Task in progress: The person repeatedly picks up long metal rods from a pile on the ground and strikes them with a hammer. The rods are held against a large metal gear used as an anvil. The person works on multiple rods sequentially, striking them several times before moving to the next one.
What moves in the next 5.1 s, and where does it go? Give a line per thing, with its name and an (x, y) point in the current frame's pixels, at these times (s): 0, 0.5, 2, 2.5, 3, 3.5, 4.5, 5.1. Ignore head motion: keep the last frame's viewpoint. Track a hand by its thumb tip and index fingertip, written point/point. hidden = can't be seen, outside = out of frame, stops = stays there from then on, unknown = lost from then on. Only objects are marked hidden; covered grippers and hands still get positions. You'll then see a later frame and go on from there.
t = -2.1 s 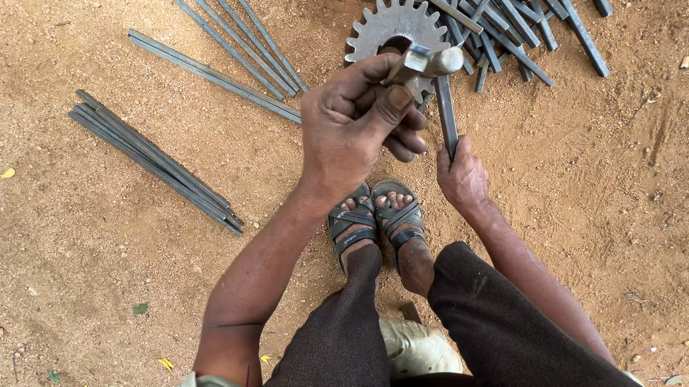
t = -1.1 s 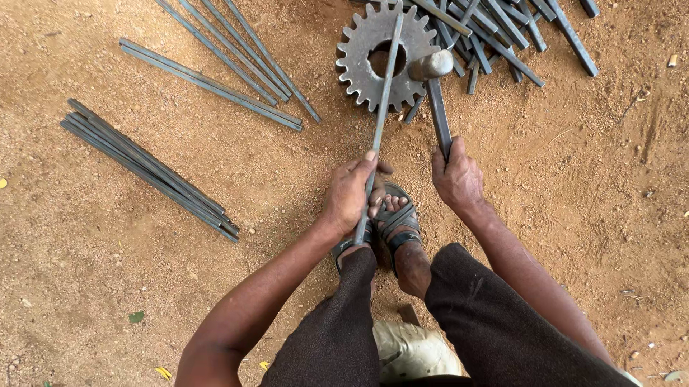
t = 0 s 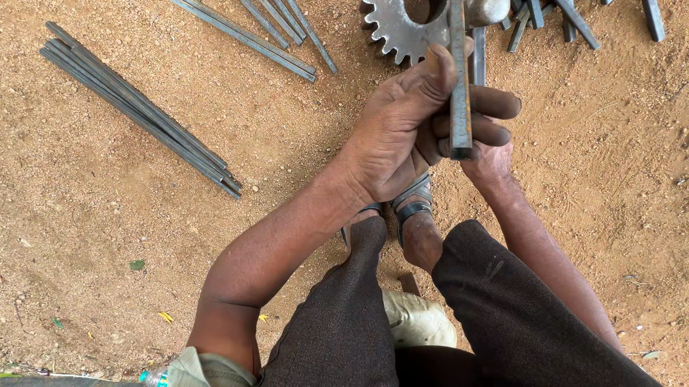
long square metal rod: (459, 48) (460, 53) (414, 81) (399, 69) (406, 51) (431, 54) stops
metal-handled hammer: (480, 38) (479, 40) (477, 35) (577, 40) (476, 35) (472, 44) (476, 34) (469, 45)
left hand: (434, 63)/(475, 78) (443, 69)/(474, 92) (393, 147)/(411, 141) (370, 138)/(373, 142) (375, 137)/(395, 142) (399, 59)/(458, 40) (406, 70)/(453, 82) (433, 101)/(458, 71)
right hand: (449, 137)/(463, 117) (456, 130)/(462, 127) (464, 117)/(474, 126) (495, 97)/(508, 97) (466, 112)/(477, 119) (449, 128)/(465, 119) (451, 132)/(451, 135) (455, 129)/(473, 118)

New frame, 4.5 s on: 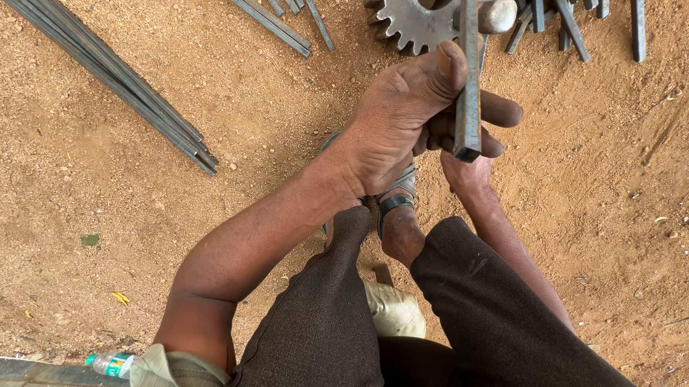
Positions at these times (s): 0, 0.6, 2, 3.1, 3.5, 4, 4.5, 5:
long square metal rod: (468, 54) (463, 55) (454, 124) (479, 90) (472, 89) (436, 97) (418, 49) (414, 49)
metal-handled hammer: (484, 38) (477, 48) (471, 69) (481, 65) (479, 64) (472, 65) (526, 72) (555, 40)
left hand: (448, 67)/(484, 86) (467, 104)/(486, 74) (443, 196)/(469, 104) (463, 148)/(491, 85) (454, 150)/(484, 86) (410, 146)/(435, 140) (396, 100)/(393, 107) (381, 121)/(381, 132)
right hand: (448, 134)/(447, 136) (452, 131)/(470, 122) (453, 138)/(459, 144) (439, 147)/(463, 131) (430, 153)/(468, 126) (448, 140)/(459, 145) (468, 138)/(479, 139) (489, 118)/(493, 121)

